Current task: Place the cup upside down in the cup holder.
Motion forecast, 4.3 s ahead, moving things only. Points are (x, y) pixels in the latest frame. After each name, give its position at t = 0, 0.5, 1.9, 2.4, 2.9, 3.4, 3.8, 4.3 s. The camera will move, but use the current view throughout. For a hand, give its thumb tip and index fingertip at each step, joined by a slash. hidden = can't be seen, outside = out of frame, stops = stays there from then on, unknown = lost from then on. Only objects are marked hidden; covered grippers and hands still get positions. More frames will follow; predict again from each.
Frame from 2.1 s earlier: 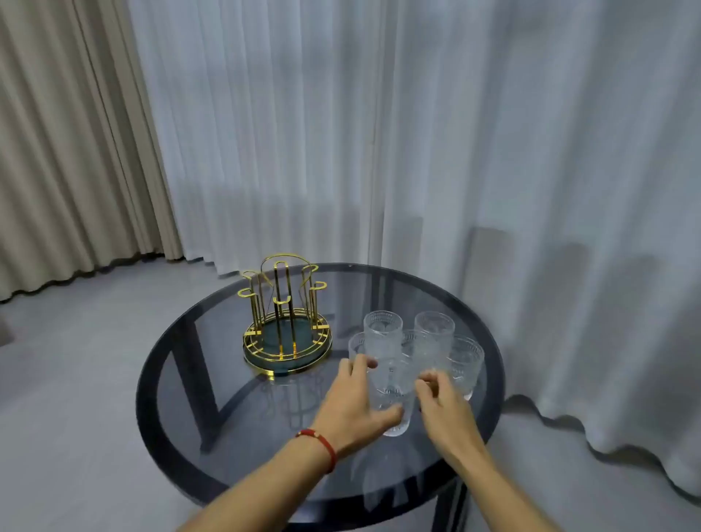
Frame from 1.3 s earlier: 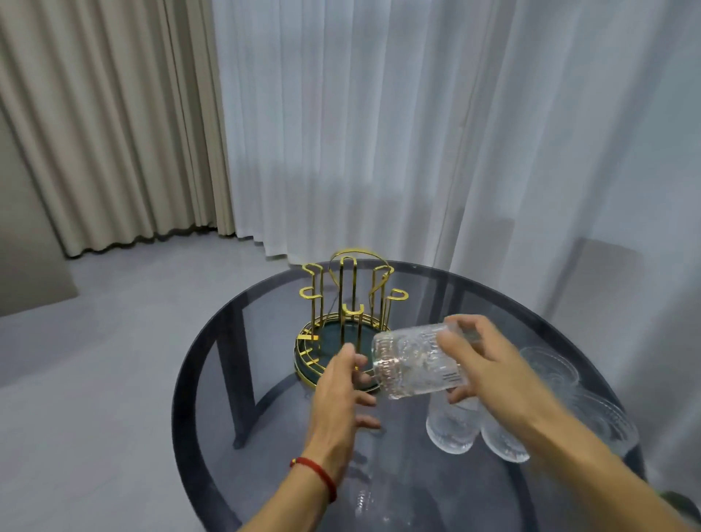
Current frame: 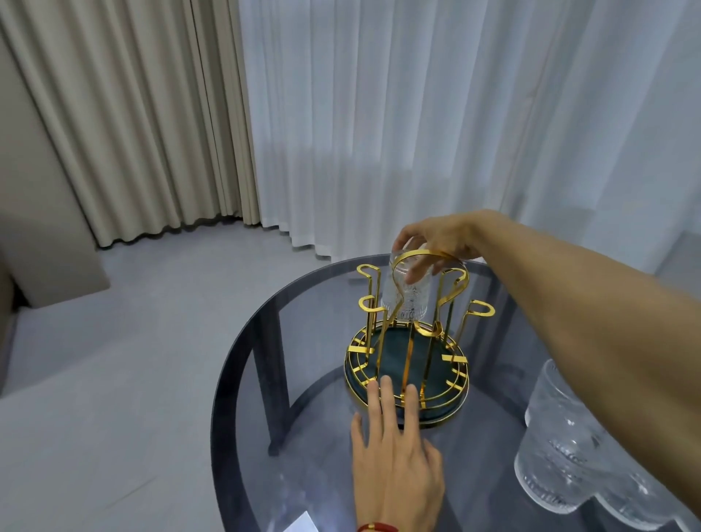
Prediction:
clear ribbed glass cup: (558, 462) (558, 462) (527, 477) (583, 361) (379, 218) (367, 273) (366, 296) (367, 296)
left hand: (432, 461)/(414, 401) (424, 436)/(407, 380) (559, 477)/(520, 423) (418, 419)/(406, 383) (425, 454)/(420, 397) stops
right hand: (409, 283)/(394, 257) (442, 223)/(442, 225) (506, 527)/(516, 426) (587, 364)/(629, 300) (371, 205)/(395, 168) (348, 262)/(366, 230) (360, 293)/(359, 252) (419, 287)/(412, 258)

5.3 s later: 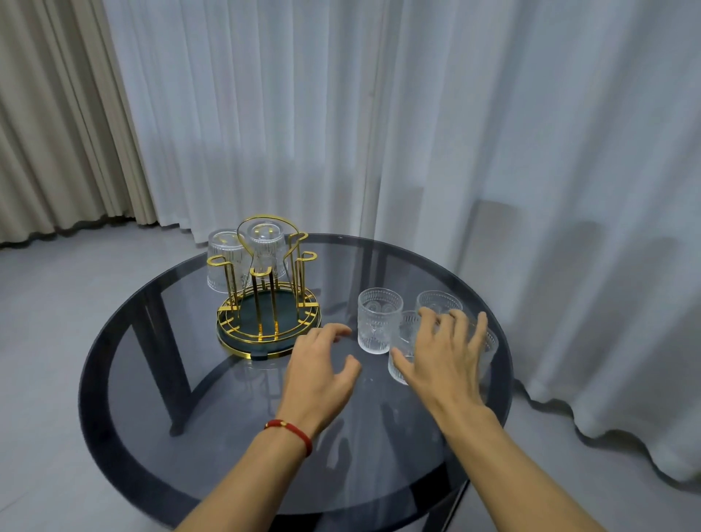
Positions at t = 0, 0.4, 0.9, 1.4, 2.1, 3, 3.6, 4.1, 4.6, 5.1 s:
clear ribbed glass cup: (406, 347) (348, 353) (345, 295) (314, 214) (291, 248) (291, 257) stops
clear ribbed glass cup: (379, 320) (379, 320) (379, 320) (379, 320) (379, 320) (371, 322) (311, 344) (301, 334) (256, 252) (206, 261)
left hand: (352, 357)/(352, 331) (378, 357)/(361, 325) (294, 308)/(307, 317) (288, 365)/(285, 332) (285, 365)/(285, 334) (284, 365)/(284, 330) (340, 357)/(318, 320) (289, 319)/(291, 313) (276, 361)/(269, 332) (276, 372)/(269, 332)
right hand: (394, 351)/(426, 316) (346, 394)/(339, 320) (359, 280)/(375, 256) (316, 202)/(342, 180) (294, 251)/(299, 215) (356, 324)/(370, 290) (309, 390)/(305, 306) (322, 322)/(320, 304) (268, 239)/(291, 207) (190, 248)/(206, 218)

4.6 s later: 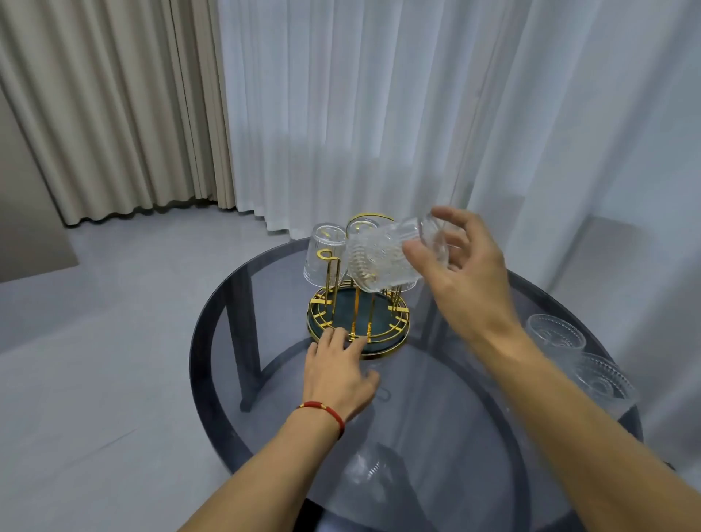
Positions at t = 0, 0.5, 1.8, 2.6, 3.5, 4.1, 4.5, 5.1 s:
clear ribbed glass cup: (394, 255) (323, 255) (326, 280) stops
clear ribbed glass cup: (601, 385) (601, 385) (601, 385) (623, 400) (464, 338) (428, 261) (404, 285) (406, 289)
left hand: (372, 364)/(364, 334) (370, 375)/(363, 333) (438, 381)/(439, 341) (519, 394)/(505, 363) (397, 332)/(393, 317) (386, 379)/(372, 329) (383, 381)/(373, 329) (410, 368)/(413, 327)
right hand: (407, 242)/(430, 210) (310, 240)/(324, 211) (466, 347)/(467, 320) (571, 390)/(619, 378) (472, 327)/(485, 307) (419, 245)/(440, 213) (389, 271)/(405, 249) (466, 322)/(484, 290)

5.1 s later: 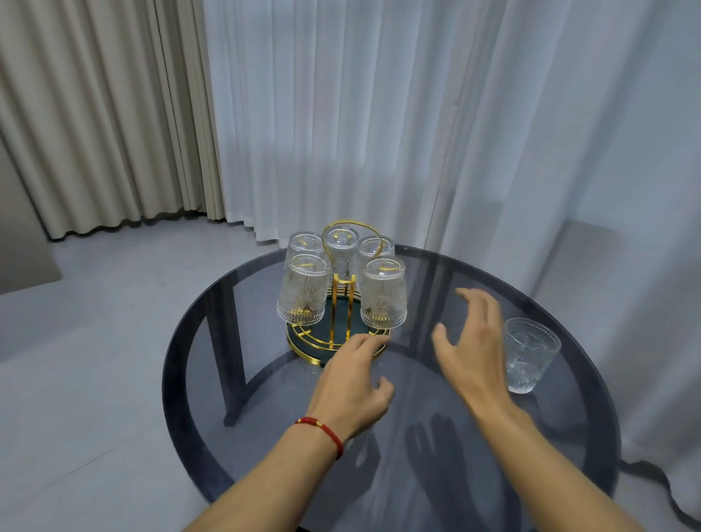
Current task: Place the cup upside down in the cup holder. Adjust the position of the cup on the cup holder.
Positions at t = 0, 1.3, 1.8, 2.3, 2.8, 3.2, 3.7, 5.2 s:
clear ribbed glass cup: (527, 354) (379, 337) (356, 266) (340, 298) (343, 304) stops
left hand: (385, 375)/(389, 334) (350, 311)/(364, 310) (352, 396)/(348, 343) (357, 399)/(352, 342) (363, 393)/(363, 345) (379, 392)/(378, 348) (370, 386)/(372, 351) (356, 379)/(367, 348)
right hand: (442, 327)/(460, 295) (393, 333)/(403, 294) (338, 258)/(367, 215) (317, 286)/(332, 259) (369, 265)/(369, 248) (377, 304)/(375, 265) (387, 292)/(389, 269) (379, 221)/(367, 242)

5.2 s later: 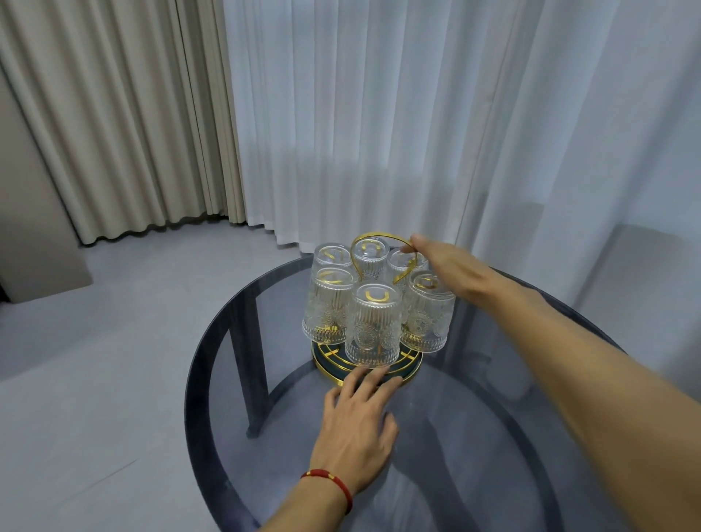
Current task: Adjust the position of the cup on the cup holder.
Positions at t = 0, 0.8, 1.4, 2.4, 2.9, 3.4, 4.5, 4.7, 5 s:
clear ribbed glass cup: (370, 259) (370, 259) (370, 259) (370, 259) (366, 256) (362, 254) (332, 250) stops
clear ribbed glass cup: (406, 265) (411, 262) (411, 261) (385, 258) stops
right hand: (414, 233)/(399, 254) (421, 227)/(406, 251) (428, 226)/(409, 249) (367, 193)/(365, 249) (363, 193)/(367, 239) (356, 194)/(368, 234) (326, 231)/(323, 255) stops

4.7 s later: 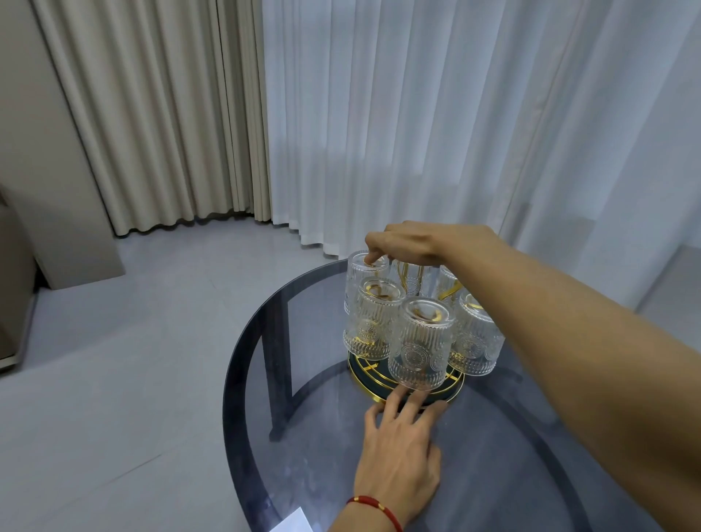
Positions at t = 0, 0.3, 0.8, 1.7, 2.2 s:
right hand: (369, 241)/(366, 264) (372, 241)/(368, 261) (403, 244)/(399, 250) (356, 310)/(384, 287) (396, 335)/(413, 288)

